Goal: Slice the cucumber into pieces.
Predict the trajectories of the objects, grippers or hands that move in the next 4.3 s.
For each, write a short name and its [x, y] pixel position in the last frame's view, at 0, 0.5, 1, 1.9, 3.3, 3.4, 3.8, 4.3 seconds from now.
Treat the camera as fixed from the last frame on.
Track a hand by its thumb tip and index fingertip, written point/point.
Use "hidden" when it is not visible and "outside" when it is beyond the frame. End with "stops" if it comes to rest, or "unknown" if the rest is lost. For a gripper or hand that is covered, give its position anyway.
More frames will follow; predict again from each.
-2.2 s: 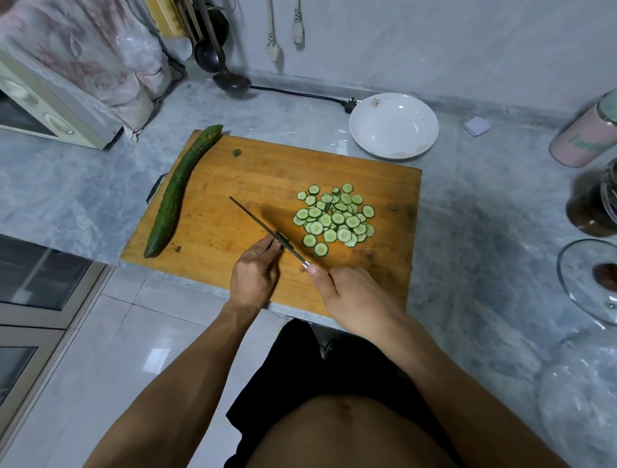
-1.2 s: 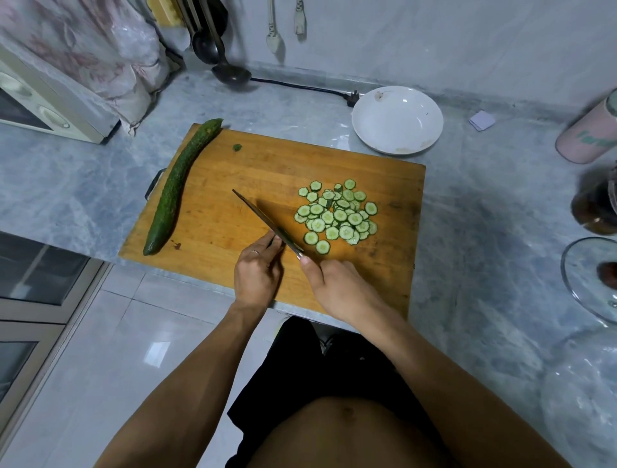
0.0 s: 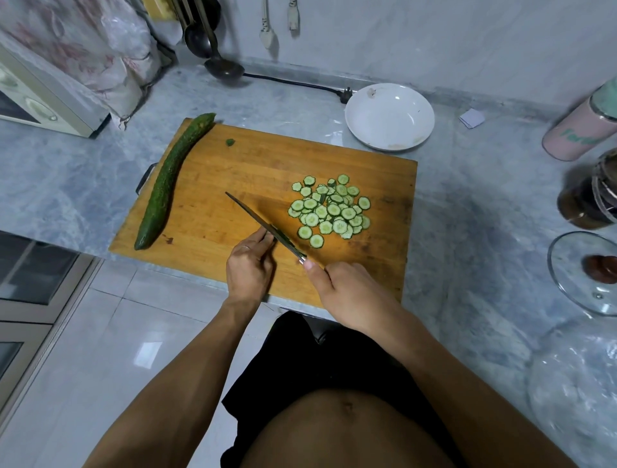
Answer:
kitchen cleaver: [270, 229] [263, 220] [269, 225] [261, 219] [263, 222] [262, 222] [278, 213] [261, 230]
right hand: [306, 260]/[329, 296] [293, 248]/[309, 281] [305, 255]/[328, 291] [290, 246]/[308, 285] [290, 250]/[304, 288] [287, 252]/[301, 287] [303, 240]/[314, 284] [298, 260]/[315, 296]

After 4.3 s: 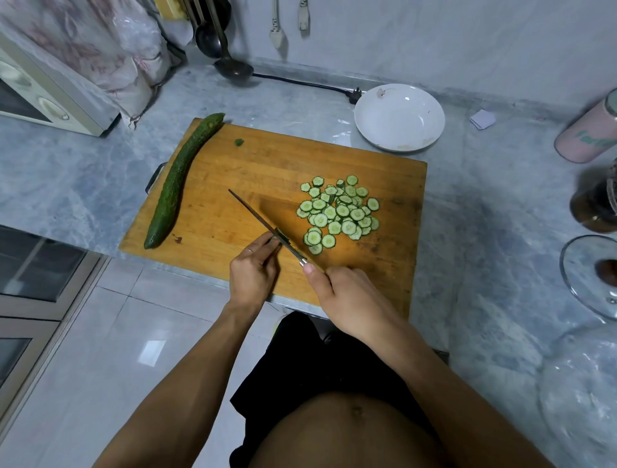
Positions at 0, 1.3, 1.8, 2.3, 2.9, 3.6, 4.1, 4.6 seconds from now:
kitchen cleaver: [272, 230] [270, 228] [268, 233] [265, 226] [285, 210] [269, 234] [261, 223] [281, 220]
right hand: [309, 260]/[326, 297] [306, 261]/[322, 301] [304, 263]/[321, 300] [300, 255]/[319, 293] [312, 239]/[323, 280] [306, 265]/[321, 298] [290, 252]/[311, 286] [313, 251]/[331, 292]

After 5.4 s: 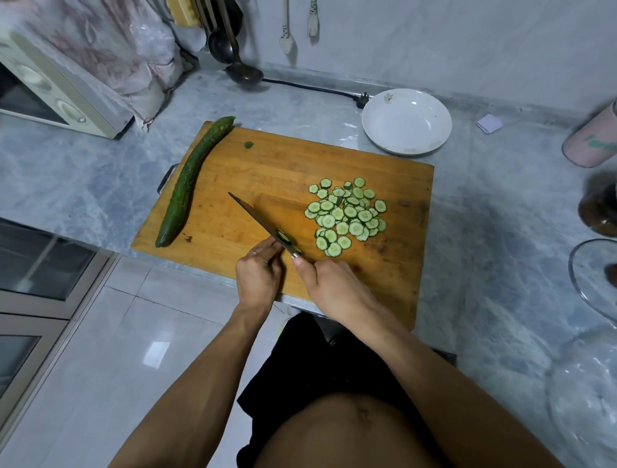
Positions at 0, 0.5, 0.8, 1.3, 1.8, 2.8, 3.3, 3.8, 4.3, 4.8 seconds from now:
kitchen cleaver: [268, 227] [304, 212] [289, 226] [274, 240] [268, 230] [272, 239] [272, 228] [323, 219] [343, 236] [350, 236]
left hand: [271, 261]/[284, 246] [268, 257]/[279, 243] [269, 256]/[276, 244] [266, 263]/[278, 245] [270, 262]/[278, 245] [267, 261]/[277, 248] [266, 261]/[274, 244] [297, 220]/[305, 213] [339, 215]/[352, 216] [325, 203]/[348, 190]
right hand: [296, 253]/[314, 289] [328, 240]/[343, 283] [321, 258]/[342, 297] [311, 267]/[331, 304] [295, 256]/[317, 295] [308, 269]/[329, 307] [300, 256]/[322, 292] [356, 249]/[376, 258] [361, 260]/[379, 258] [373, 266]/[395, 272]

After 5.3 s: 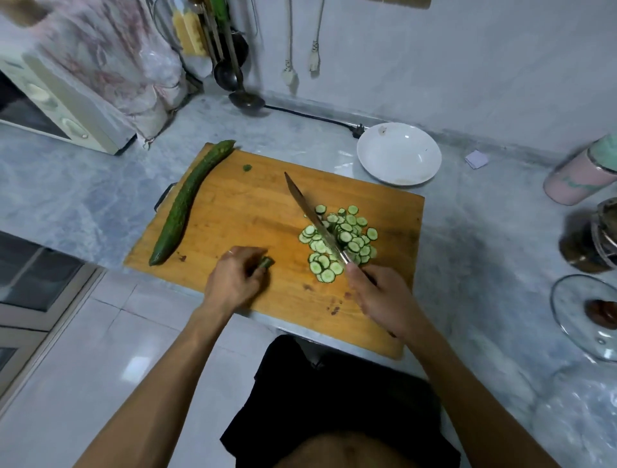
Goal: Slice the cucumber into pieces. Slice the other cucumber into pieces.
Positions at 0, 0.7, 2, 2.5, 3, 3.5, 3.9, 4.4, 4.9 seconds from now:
kitchen cleaver: [317, 222] [271, 183] [250, 190] [256, 204] [256, 204] [242, 207] [247, 203] [269, 180] [274, 184]
short cucumber stub: [264, 263] [228, 210] [229, 165] stops
long whole cucumber: [184, 200] [184, 200] [169, 184] [170, 242] [166, 249] [169, 257] [170, 253] [184, 257] [198, 261]
small cucumber tip: hidden hidden hidden hidden hidden hidden [263, 221] [262, 222] [235, 172]
left hand: [260, 270]/[266, 251] [222, 209]/[222, 210] [183, 187]/[181, 168] [206, 240]/[211, 219] [245, 230]/[250, 229] [247, 229]/[253, 228] [247, 230]/[254, 229] [264, 223]/[270, 208] [235, 173]/[230, 166]
right hand: [345, 261]/[358, 294] [290, 217]/[304, 254] [266, 225]/[280, 255] [271, 239]/[275, 270] [271, 242]/[275, 277] [262, 243]/[265, 276] [262, 236]/[261, 265] [287, 214]/[292, 255] [290, 213]/[300, 254]

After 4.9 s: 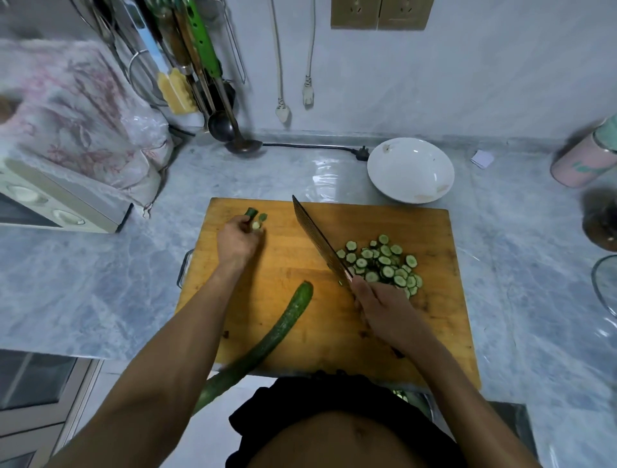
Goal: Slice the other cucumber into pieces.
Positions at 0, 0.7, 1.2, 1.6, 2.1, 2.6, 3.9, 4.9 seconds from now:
kitchen cleaver: [322, 243] [329, 268] [348, 280] [375, 275] [394, 277] [357, 300] [335, 297] [324, 290]
long whole cucumber: [265, 347] [240, 325] [230, 284] [234, 283] [234, 283] [235, 284] [242, 338] [240, 341]
left hand: [261, 229]/[251, 220] [302, 294]/[305, 283] [308, 295]/[309, 278] [334, 318]/[342, 276] [343, 314]/[353, 283] [301, 293]/[307, 273] [299, 309]/[311, 284] [300, 309]/[310, 290]
right hand: [354, 275]/[363, 309] [357, 302]/[366, 335] [374, 310]/[379, 347] [406, 300]/[392, 335] [421, 299]/[407, 333] [385, 316]/[383, 354] [362, 342]/[376, 376] [351, 331]/[362, 365]

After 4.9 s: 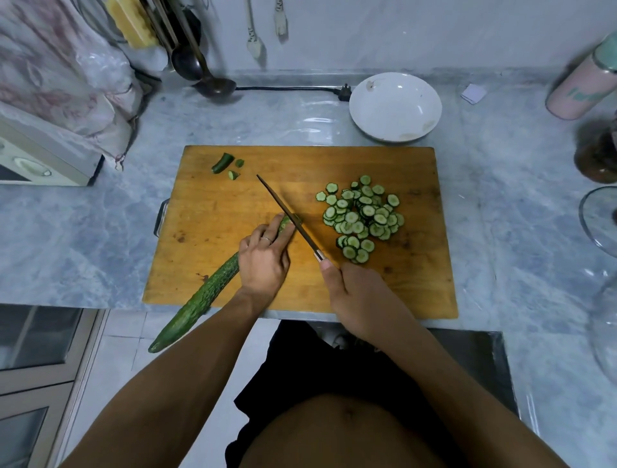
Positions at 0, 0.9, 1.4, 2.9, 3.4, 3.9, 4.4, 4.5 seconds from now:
kitchen cleaver: [293, 219] [292, 207] [288, 217] [288, 218] [289, 215] [285, 206] [288, 215] [287, 218]
right hand: [322, 258]/[334, 292] [317, 243]/[326, 277] [317, 255]/[325, 289] [315, 259]/[326, 293] [314, 253]/[319, 287] [308, 242]/[313, 274] [314, 252]/[324, 290] [315, 256]/[325, 294]

